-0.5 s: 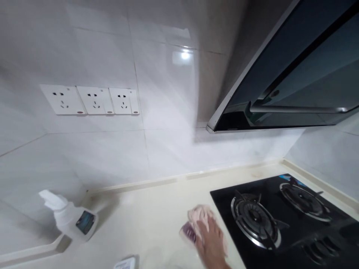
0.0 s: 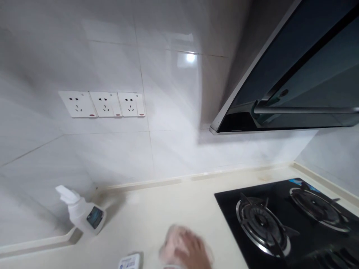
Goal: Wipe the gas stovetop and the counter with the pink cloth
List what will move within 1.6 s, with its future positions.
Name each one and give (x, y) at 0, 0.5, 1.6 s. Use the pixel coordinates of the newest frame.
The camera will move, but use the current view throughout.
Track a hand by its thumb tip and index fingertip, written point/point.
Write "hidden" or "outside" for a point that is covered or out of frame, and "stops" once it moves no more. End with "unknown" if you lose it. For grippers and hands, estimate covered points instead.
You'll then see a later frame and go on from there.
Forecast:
pink cloth: (205, 231) (204, 233) outside

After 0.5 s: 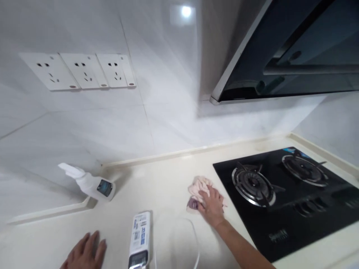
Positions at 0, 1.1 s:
pink cloth: (202, 194) outside
right hand: (200, 204)/(199, 194) outside

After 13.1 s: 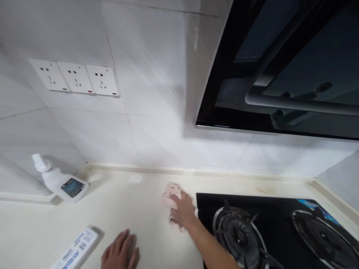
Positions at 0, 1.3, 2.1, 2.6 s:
pink cloth: (176, 202) (193, 264) (182, 214) (178, 195)
left hand: (132, 249)/(132, 236) (148, 259)/(149, 250) (133, 249)/(136, 236) (135, 249)/(135, 236)

